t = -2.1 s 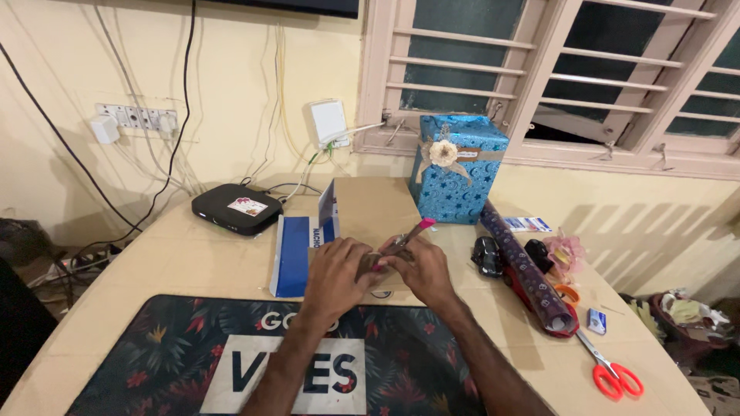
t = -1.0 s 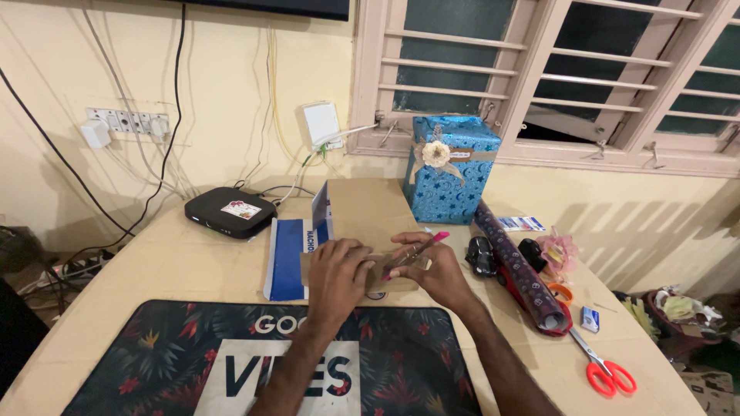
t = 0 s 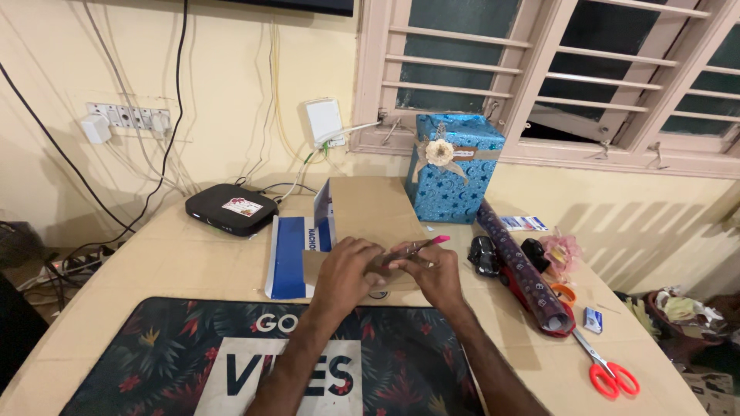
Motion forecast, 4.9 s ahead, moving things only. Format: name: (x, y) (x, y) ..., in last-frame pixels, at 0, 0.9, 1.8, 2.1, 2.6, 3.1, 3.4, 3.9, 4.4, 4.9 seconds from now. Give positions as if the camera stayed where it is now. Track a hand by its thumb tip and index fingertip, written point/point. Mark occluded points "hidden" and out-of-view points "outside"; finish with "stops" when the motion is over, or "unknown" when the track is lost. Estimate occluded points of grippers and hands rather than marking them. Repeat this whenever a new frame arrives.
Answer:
pink and silver stapler: (407, 253) (419, 251) (405, 255) (406, 250) (398, 248) (394, 244) (390, 243) (385, 241) stops
left hand: (379, 282)/(380, 254) (376, 266)/(347, 237) (354, 260)/(353, 241) (353, 255)/(350, 231) (359, 263)/(360, 240) (348, 255)/(359, 247) (354, 255)/(358, 246) (357, 254)/(360, 243) (355, 257)/(360, 244) (343, 257)/(355, 244)
right hand: (396, 263)/(395, 256) (400, 269)/(399, 256) (386, 271)/(382, 258) (387, 266)/(385, 254) (383, 263)/(382, 258) (378, 265)/(379, 255) (376, 261)/(375, 251) (371, 258)/(372, 249) (371, 256)/(372, 247) (366, 254)/(367, 246)

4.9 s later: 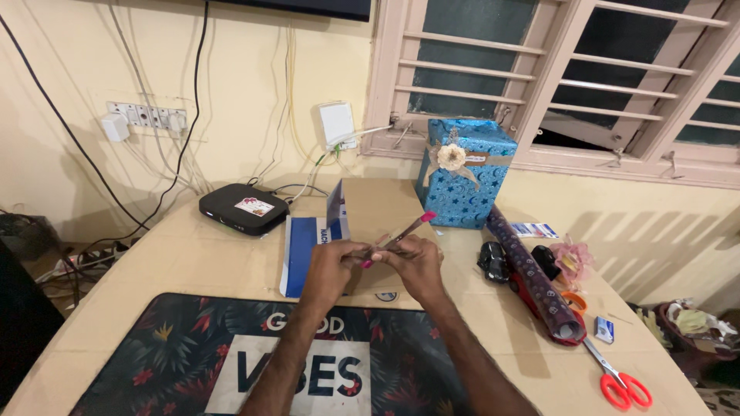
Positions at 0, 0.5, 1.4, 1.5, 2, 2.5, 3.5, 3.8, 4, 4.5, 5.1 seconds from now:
pink and silver stapler: (393, 243) (399, 243) (398, 243) (403, 248) (422, 250) (419, 251) (399, 276) (419, 261) (413, 260) (417, 260) (389, 262)
left hand: (355, 259)/(367, 246) (362, 261)/(368, 246) (368, 260)/(372, 251) (368, 259)/(370, 249) (369, 265)/(364, 246) (372, 262)/(372, 245) (367, 252)/(367, 239) (367, 254)/(369, 242) (369, 252)/(367, 243) stops
right hand: (378, 257)/(379, 249) (382, 257)/(382, 249) (383, 255)/(382, 253) (382, 259)/(382, 254) (400, 259)/(398, 250) (399, 264)/(395, 256) (413, 292)/(403, 268) (429, 273)/(425, 261) (423, 269)/(421, 262) (428, 252)/(414, 241) (384, 277)/(389, 260)

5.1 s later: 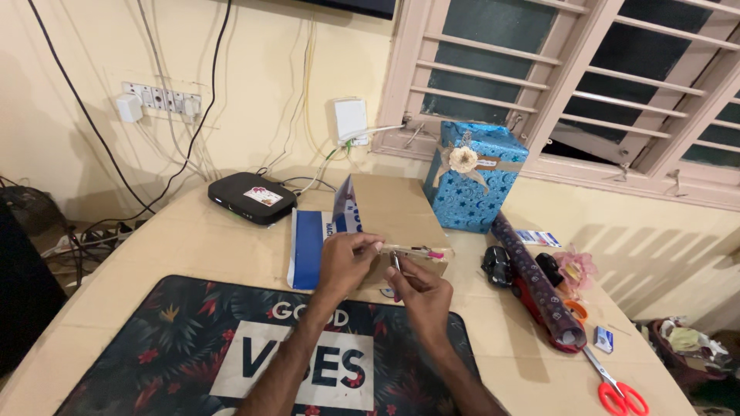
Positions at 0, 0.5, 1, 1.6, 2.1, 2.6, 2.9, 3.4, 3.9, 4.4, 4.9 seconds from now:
pink and silver stapler: (399, 259) (394, 258) (392, 249) (398, 247) (394, 259) (398, 256) (398, 252) (405, 264) (422, 248) (408, 254) (409, 258)
right hand: (393, 273)/(399, 257) (388, 269)/(392, 256) (390, 265)/(390, 267) (399, 265)/(401, 253) (391, 272)/(394, 261) (393, 267)/(398, 251) (398, 262)/(398, 249) (423, 270)/(413, 268) (425, 267)/(425, 255) (403, 272)/(405, 261) (405, 270)/(410, 255)

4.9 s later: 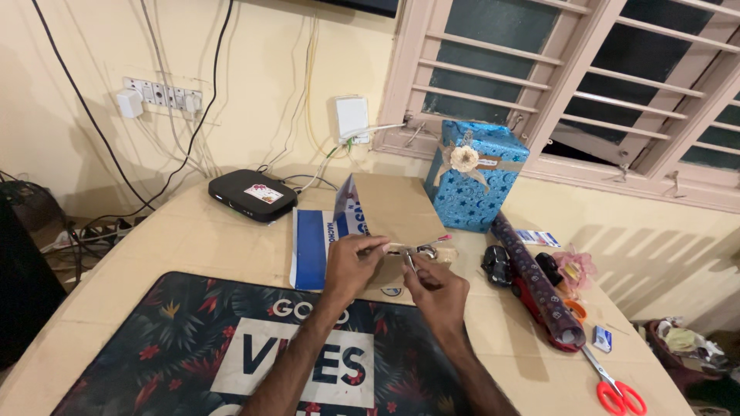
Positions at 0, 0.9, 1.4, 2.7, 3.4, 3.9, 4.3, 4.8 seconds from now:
pink and silver stapler: (412, 257) (413, 266) (411, 250) (431, 259) (396, 252) (399, 253) (397, 254) (401, 263)
right hand: (407, 268)/(413, 254) (428, 282)/(422, 276) (408, 270)/(413, 255) (438, 257)/(439, 249) (396, 270)/(399, 262) (395, 272)/(398, 262) (392, 272)/(397, 264) (396, 276)/(403, 268)

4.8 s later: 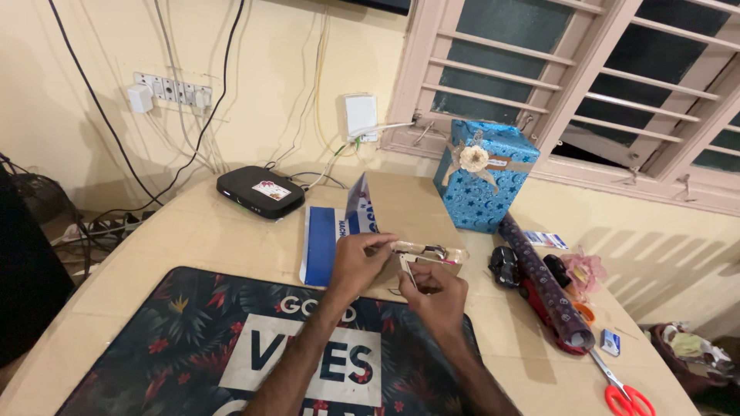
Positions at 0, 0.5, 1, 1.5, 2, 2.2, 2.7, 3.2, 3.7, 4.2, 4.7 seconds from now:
pink and silver stapler: (408, 262) (406, 253) (407, 253) (405, 256) (423, 262) (426, 254) (407, 251) (407, 254) (412, 256) (449, 253) (424, 253)
right hand: (403, 275)/(410, 267) (403, 272)/(409, 254) (400, 271)/(406, 254) (396, 270)/(401, 259) (426, 267)/(421, 259) (424, 267)/(428, 256) (400, 269)/(406, 255) (397, 268)/(404, 260) (419, 272)/(414, 261) (448, 261)/(447, 255) (421, 269)/(424, 256)

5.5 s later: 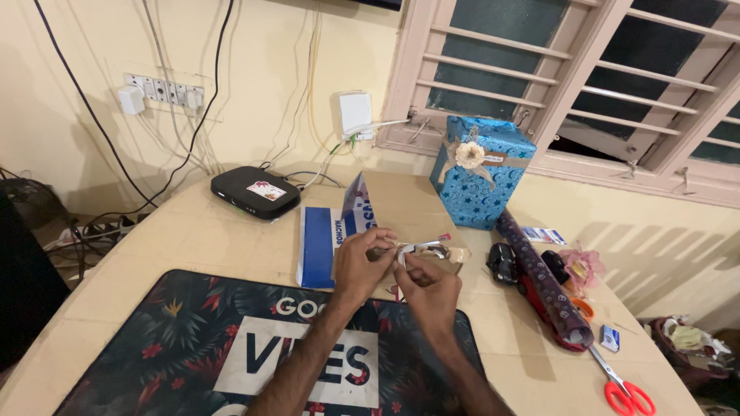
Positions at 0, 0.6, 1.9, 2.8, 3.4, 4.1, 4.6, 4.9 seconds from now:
pink and silver stapler: (407, 252) (405, 254) (508, 252) (476, 263) (480, 258) (453, 255) (465, 250) (465, 251)
brown and blue cardboard box: (392, 225) (391, 225) (401, 225) stops
left hand: (395, 249)/(392, 237) (394, 250)/(392, 239) (404, 263)/(396, 237) (402, 257)/(400, 233) (434, 261)/(436, 241) (434, 255)/(435, 251) (430, 253)/(431, 249) (429, 251)/(433, 241)
right hand: (399, 266)/(403, 254) (396, 269)/(398, 263) (521, 254)/(510, 239) (461, 273)/(475, 265) (473, 266)/(475, 260) (445, 263)/(456, 254) (450, 257)/(465, 254) (448, 257)/(465, 256)

